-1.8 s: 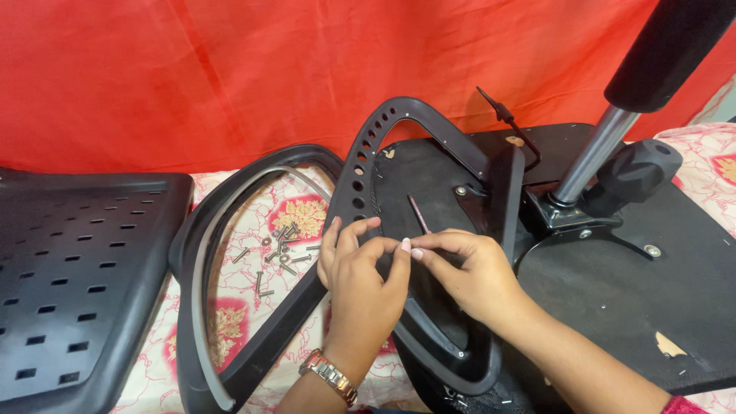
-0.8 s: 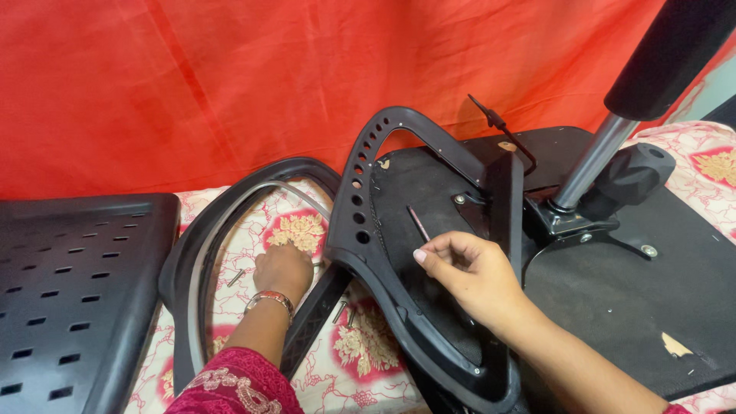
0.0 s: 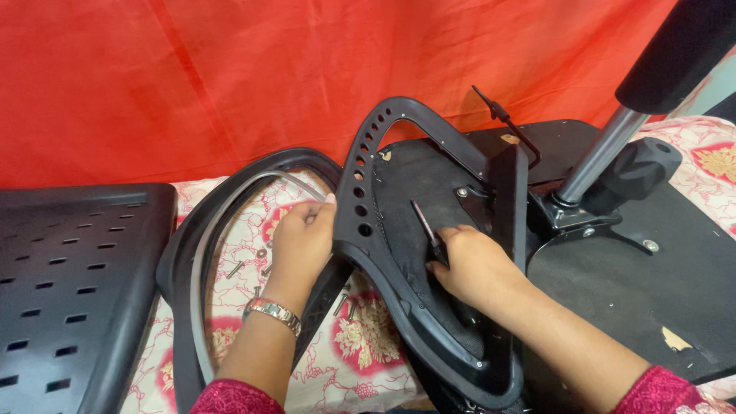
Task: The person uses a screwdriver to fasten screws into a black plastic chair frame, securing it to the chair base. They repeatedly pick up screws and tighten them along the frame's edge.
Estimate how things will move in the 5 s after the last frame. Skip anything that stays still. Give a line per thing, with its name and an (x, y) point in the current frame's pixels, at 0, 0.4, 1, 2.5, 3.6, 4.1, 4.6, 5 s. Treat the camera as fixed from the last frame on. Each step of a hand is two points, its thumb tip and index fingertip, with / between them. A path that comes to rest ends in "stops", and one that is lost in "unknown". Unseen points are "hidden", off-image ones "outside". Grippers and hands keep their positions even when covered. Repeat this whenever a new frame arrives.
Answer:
black-handled screwdriver: (440, 251) (461, 238) (491, 184) (430, 103) (416, 104) (408, 98) (396, 96) (401, 99)
left hand: (330, 205)/(326, 216) (344, 220)/(332, 218) (348, 245)/(351, 229) (358, 141)/(365, 161) (357, 149)/(362, 167) (352, 138)/(361, 163) stops
right hand: (435, 271)/(444, 245) (457, 214)/(451, 205) (482, 196)/(479, 179) (408, 107)/(428, 96) (391, 124)/(406, 107) (383, 115)/(404, 90) (375, 117)/(396, 94) (379, 121)/(396, 103)

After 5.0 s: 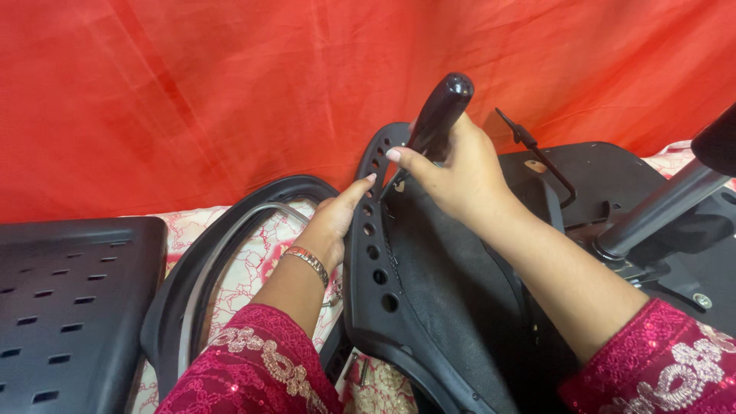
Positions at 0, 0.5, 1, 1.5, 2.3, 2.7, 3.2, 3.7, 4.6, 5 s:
black-handled screwdriver: (425, 131) (421, 131) (422, 131) (431, 135) (440, 135) (450, 135) (442, 132) (455, 140) (474, 151) (500, 155)
small silver screw: (378, 201) (378, 201) (377, 201) (377, 202) (377, 198) (379, 200) (377, 199) (377, 200) (381, 196) (391, 191)
right hand: (401, 159)/(421, 136) (400, 160)/(420, 131) (402, 160)/(419, 127) (405, 162)/(423, 124) (406, 157)/(425, 140) (413, 153)/(437, 133) (415, 154)/(432, 121) (428, 156)/(446, 122) (446, 152)/(482, 123) (474, 152)/(511, 130)

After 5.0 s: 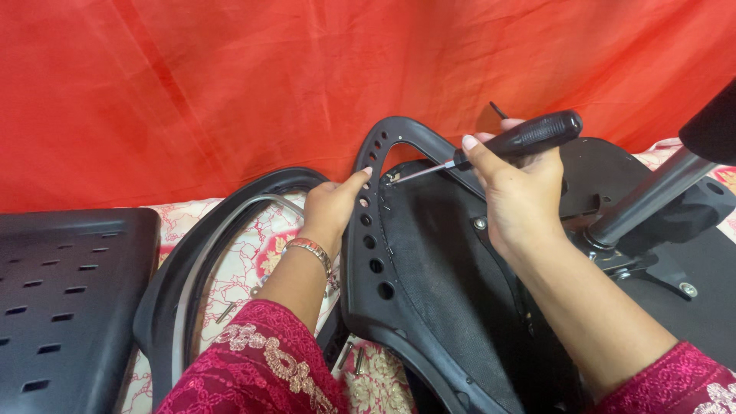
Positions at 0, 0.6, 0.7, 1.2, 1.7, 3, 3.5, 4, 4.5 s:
black-handled screwdriver: (495, 147) (499, 163) (498, 164) (479, 185) (487, 210) (484, 214) (484, 211) (483, 188) (448, 155)
black plastic armrest frame with round holes: (359, 223) (357, 223) (358, 225) (358, 225) (358, 225) (353, 250) (354, 262) (352, 269) (347, 286)
small silver screw: (388, 184) (382, 188) (382, 190) (362, 215) hidden hidden hidden hidden hidden
left hand: (367, 173)/(367, 193) (346, 191)/(343, 189) (351, 192)/(347, 177) (355, 219)/(356, 208) (314, 273)/(308, 270) (356, 262)/(337, 254) (361, 211)/(327, 246) (355, 203)/(337, 194) (341, 190)/(346, 197)
right hand: (470, 144)/(505, 122) (489, 150)/(516, 138) (487, 151)/(513, 141) (472, 172)/(493, 164) (480, 200)/(500, 191) (482, 203)/(499, 194) (483, 199)/(497, 188) (481, 169)/(491, 176) (445, 140)/(448, 145)

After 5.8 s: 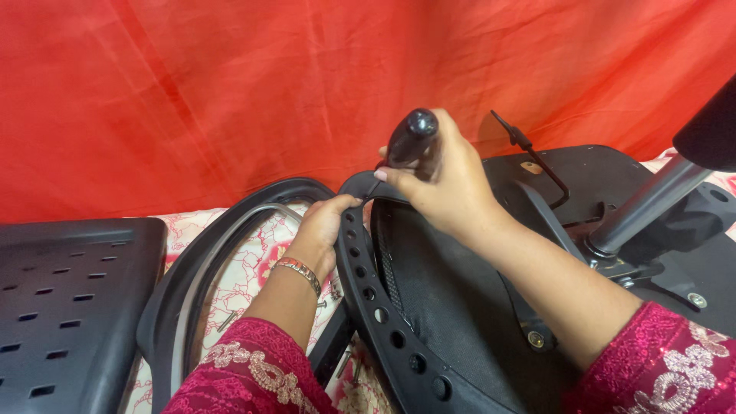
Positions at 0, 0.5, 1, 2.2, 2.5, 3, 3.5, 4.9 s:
black-handled screwdriver: (403, 149) (418, 141) (410, 135) (406, 139) (413, 132) (423, 136) (436, 146) (442, 155)
right hand: (385, 171)/(404, 137) (395, 161)/(420, 132) (390, 155)/(408, 124) (382, 157)/(393, 139) (388, 153)/(404, 123) (399, 151)/(413, 119) (414, 158)/(434, 127) (416, 162)/(439, 140)

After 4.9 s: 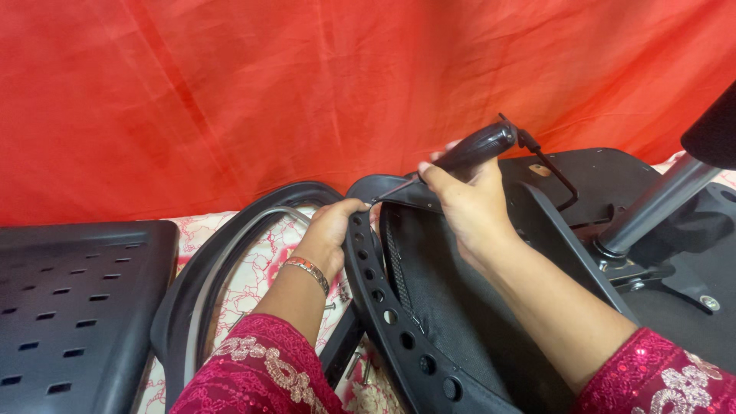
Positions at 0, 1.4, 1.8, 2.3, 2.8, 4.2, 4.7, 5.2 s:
black-handled screwdriver: (451, 160) (455, 159) (446, 176) (460, 191) (439, 287) hidden hidden hidden
small silver screw: (373, 201) (373, 202) (374, 201) (374, 201) (374, 201) hidden (381, 203) (402, 217)
left hand: (364, 205)/(370, 210) (365, 204)/(368, 208) (365, 205)/(378, 205) (365, 204)/(372, 207) (365, 204)/(368, 210) (366, 208)/(371, 212) (362, 201)/(363, 203) (369, 192)/(353, 182)
right hand: (425, 167)/(448, 145) (432, 166)/(464, 141) (431, 165)/(451, 154) (429, 202)/(446, 181) (452, 293)/(421, 291) (380, 207)/(385, 198) (383, 207)/(391, 199) (406, 223)/(418, 206)

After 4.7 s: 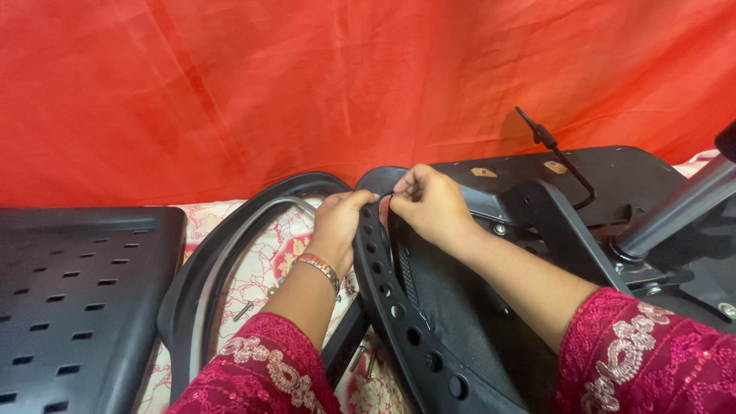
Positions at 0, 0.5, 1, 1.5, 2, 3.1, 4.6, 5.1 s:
black-handled screwdriver: hidden hidden hidden hidden (476, 242) (475, 231) (512, 171) (475, 147)
black plastic armrest frame with round holes: (378, 292) (380, 290) (377, 287) (377, 287) (377, 287) (373, 289) (374, 316) (374, 314)
small silver screw: (390, 197) (412, 211) (401, 224) hidden hidden hidden hidden hidden
left hand: (371, 194)/(372, 196) (378, 185)/(362, 174) (400, 219)/(401, 223) (317, 248)/(318, 242) (324, 273)/(321, 268) (360, 232)/(332, 200) (406, 217)/(402, 189) (406, 218)/(402, 188)
right hand: (393, 200)/(401, 192) (416, 218)/(429, 200) (407, 232)/(426, 210) (444, 248)/(459, 232) (465, 258)/(473, 242) (480, 245)/(495, 235) (505, 159)/(542, 145) (448, 150)/(501, 133)

